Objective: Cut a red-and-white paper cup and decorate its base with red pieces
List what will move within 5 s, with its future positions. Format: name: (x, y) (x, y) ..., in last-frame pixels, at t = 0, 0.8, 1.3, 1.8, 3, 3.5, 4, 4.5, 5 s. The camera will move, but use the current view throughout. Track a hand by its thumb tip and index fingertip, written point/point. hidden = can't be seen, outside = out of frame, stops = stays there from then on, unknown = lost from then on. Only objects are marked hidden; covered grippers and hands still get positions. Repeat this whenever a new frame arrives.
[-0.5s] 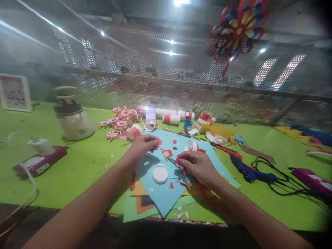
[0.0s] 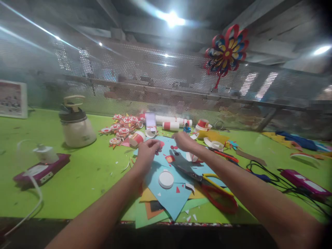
red paper hexagon: (161, 145) (170, 171) (168, 179) (171, 173) (171, 173) (171, 173) (171, 173) (171, 173) (172, 177)
white round paper cup base: (166, 180) (166, 180) (166, 180) (166, 180) (172, 178) stops
left hand: (163, 143)/(162, 145) (168, 169)/(168, 171) (167, 177)/(165, 178) (169, 186)/(165, 166) (165, 181)/(168, 172) (175, 186)/(174, 173) (175, 186)/(174, 177) (174, 183)/(175, 174) (175, 182)/(173, 179)
right hand: (168, 137)/(168, 134) (202, 142)/(202, 143) (203, 144)/(202, 146) (203, 148)/(202, 149) (173, 194)/(168, 186) (187, 168)/(190, 178) (183, 169)/(178, 171) (187, 171)/(183, 176) (219, 157)/(217, 161)

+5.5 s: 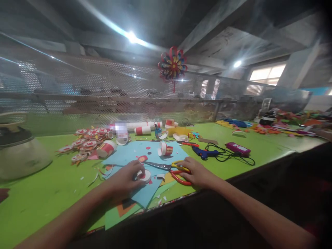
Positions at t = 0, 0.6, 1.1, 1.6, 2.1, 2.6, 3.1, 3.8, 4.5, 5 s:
red paper hexagon: (142, 176) (144, 176) (145, 177) (147, 178) (148, 176) (148, 179) (147, 181) (147, 177) stops
cut red-and-white paper cup: (165, 149) (165, 149) (157, 139) (146, 130) stops
blue hot glue gun: (203, 153) (203, 153) (203, 153) (203, 153) (203, 153) (204, 147) (205, 141) (192, 145) (177, 150) (176, 151)
left hand: (147, 180)/(144, 178) (148, 180)/(145, 178) (147, 181)/(147, 177) (150, 182)/(147, 181) (151, 180)/(149, 180) (151, 182)/(148, 180) (152, 183)/(146, 180) (148, 182)/(149, 176) stops
right hand: (180, 174)/(178, 168) (168, 150)/(167, 145) (154, 137)/(154, 134) (146, 130)/(148, 128) (188, 140)/(187, 137) unknown

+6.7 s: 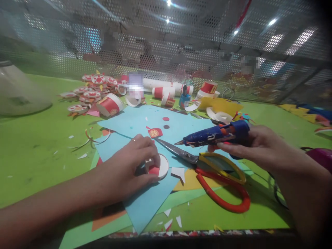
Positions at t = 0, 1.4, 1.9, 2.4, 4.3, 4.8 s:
red paper hexagon: (154, 171) (148, 164) (148, 163) (148, 164) hidden hidden
blue hot glue gun: (218, 135) hidden (193, 150) (193, 151) (193, 149) hidden
left hand: (158, 176)/(156, 173) (154, 169)/(150, 168) stops

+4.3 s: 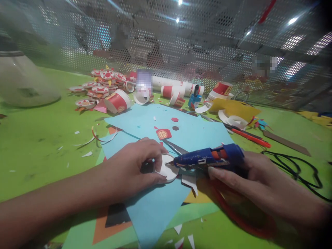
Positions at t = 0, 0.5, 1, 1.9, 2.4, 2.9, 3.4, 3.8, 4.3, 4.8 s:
white round paper cup base: (168, 169) (168, 169) (167, 169) (168, 170) (167, 171) (164, 176) (164, 172) (166, 171) (166, 171) (167, 175)
blue hot glue gun: (212, 158) hidden hidden (223, 126) (215, 130) (224, 134) stops
left hand: (166, 178)/(159, 175) (167, 177)/(159, 174) (165, 177)/(157, 174) (165, 177)/(157, 175) (166, 175)/(163, 178) (166, 170)/(167, 178) (168, 190)/(172, 151) (168, 187)/(174, 143) (168, 187)/(173, 144) (170, 190)/(177, 146)

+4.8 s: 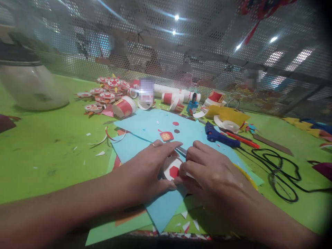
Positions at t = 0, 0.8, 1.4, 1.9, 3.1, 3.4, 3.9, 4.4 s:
red paper hexagon: (174, 172) (174, 171) (175, 171) (173, 171) (167, 164) stops
white round paper cup base: (173, 170) (173, 170) (174, 170) (173, 170) (173, 165) (171, 163) (166, 165) (166, 166)
left hand: (176, 183)/(181, 145) (177, 183)/(182, 146) (175, 183)/(182, 145) (174, 182)/(182, 144) (173, 177)/(180, 139) (172, 173)/(178, 140) (173, 177)/(168, 159) (163, 182)/(170, 158)
right hand: (182, 172)/(190, 182) (181, 172)/(188, 183) (194, 174)/(184, 182) (188, 180)/(177, 177) (193, 184)/(187, 178) (190, 184)/(183, 189) (183, 178)/(177, 178) (171, 189)/(171, 174)

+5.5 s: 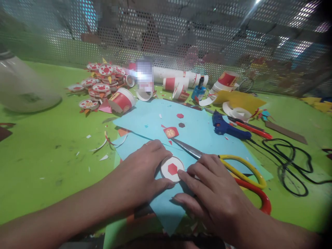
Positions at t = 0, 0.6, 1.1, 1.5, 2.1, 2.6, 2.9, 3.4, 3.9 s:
right hand: (176, 194)/(179, 180) (179, 189)/(178, 178) (180, 189)/(178, 178) (179, 189)/(177, 177) (180, 186)/(177, 173) (182, 187)/(176, 174) (174, 187)/(171, 175) (184, 185)/(181, 177) (184, 190)/(181, 176)

